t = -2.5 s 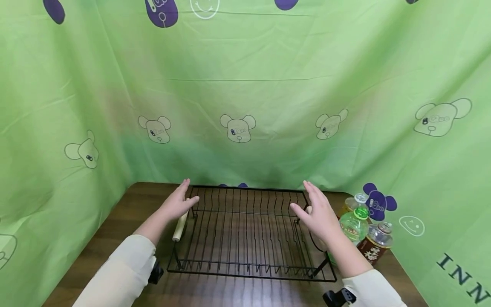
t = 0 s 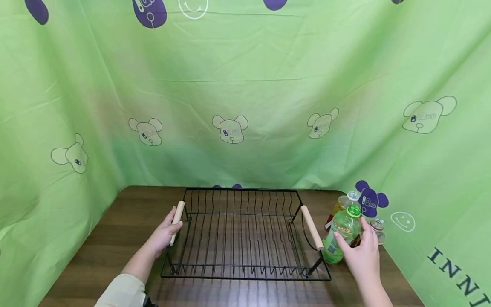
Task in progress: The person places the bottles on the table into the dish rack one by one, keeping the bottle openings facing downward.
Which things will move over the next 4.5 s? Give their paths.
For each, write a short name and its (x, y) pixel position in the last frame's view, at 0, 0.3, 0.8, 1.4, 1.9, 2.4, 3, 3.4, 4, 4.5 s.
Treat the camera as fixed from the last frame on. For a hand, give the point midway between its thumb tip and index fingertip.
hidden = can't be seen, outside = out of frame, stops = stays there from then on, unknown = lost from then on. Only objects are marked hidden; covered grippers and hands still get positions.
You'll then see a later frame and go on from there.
green plastic bottle: (342, 233) (341, 232) (342, 232) (342, 232) (341, 222) (342, 206) (320, 194) (306, 190) (283, 196) (266, 203)
right hand: (363, 225) (361, 226) (361, 225) (361, 225) (363, 215) (362, 195) (336, 183) (318, 179) (290, 186) (274, 196)

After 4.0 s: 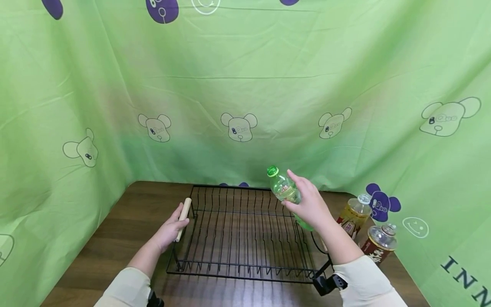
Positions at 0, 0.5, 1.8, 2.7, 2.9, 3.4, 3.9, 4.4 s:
green plastic bottle: (291, 197) (274, 204) (254, 219) (244, 205) (245, 202) (247, 196) (251, 198) (255, 199)
left hand: (199, 211) (210, 197) (252, 209) (239, 201) (236, 200) (237, 200) (242, 203) (248, 208)
right hand: (298, 186) (282, 196) (257, 215) (276, 197) (286, 194) (288, 194) (292, 191) (293, 190)

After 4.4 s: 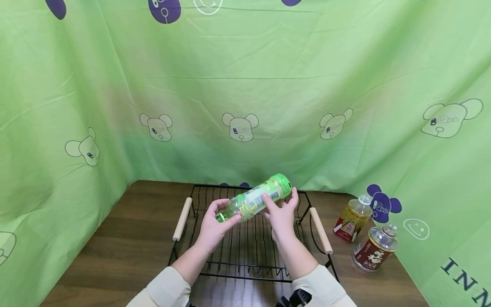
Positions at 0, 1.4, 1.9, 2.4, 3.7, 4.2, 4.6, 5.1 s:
green plastic bottle: (255, 199) (244, 192) (238, 195) (233, 200) (231, 200) stops
left hand: (248, 208) (202, 202) (202, 203) (201, 204) (201, 203) (201, 203) (200, 208) (200, 210)
right hand: (293, 190) (270, 175) (260, 176) (253, 180) (250, 181) (249, 184) (252, 184) (284, 181)

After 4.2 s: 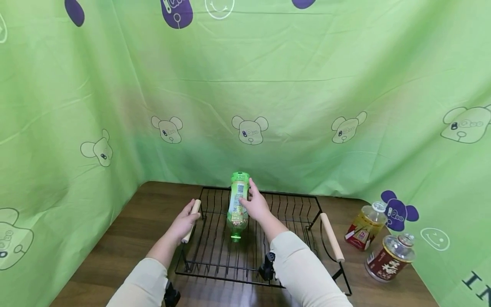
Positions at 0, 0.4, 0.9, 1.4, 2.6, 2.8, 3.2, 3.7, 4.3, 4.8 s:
clear bottle with dark red label: (390, 258) (390, 258) (390, 258) (390, 258) (390, 258) (390, 258) (392, 258) (392, 258) (397, 254) (395, 239)
right hand: (258, 187) (261, 187) (293, 185) (360, 208) (423, 256) (422, 256) (418, 255) (416, 254) (423, 248) (422, 233)

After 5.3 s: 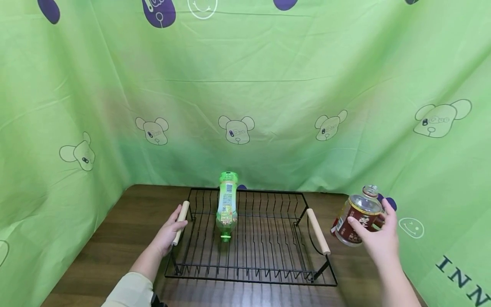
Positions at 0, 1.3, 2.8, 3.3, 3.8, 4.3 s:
clear bottle with dark red label: (358, 217) (297, 204) (266, 216) (258, 221) (255, 223) (255, 224)
right hand: (381, 208) (311, 193) (274, 209) (266, 215) (261, 218) (261, 219)

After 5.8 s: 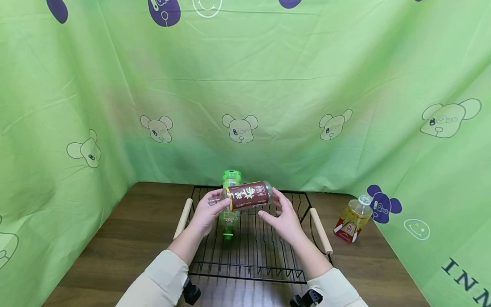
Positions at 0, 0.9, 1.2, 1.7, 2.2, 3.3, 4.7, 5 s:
clear bottle with dark red label: (243, 196) (253, 199) (254, 199) (259, 201) (262, 199) (257, 206) (252, 210) (252, 210)
left hand: (239, 195) (253, 209) (254, 209) (255, 210) (226, 195) (201, 207) (200, 211) (200, 211)
right hand: (279, 200) (284, 191) (284, 190) (286, 190) (288, 186) (277, 189) (271, 192) (270, 191)

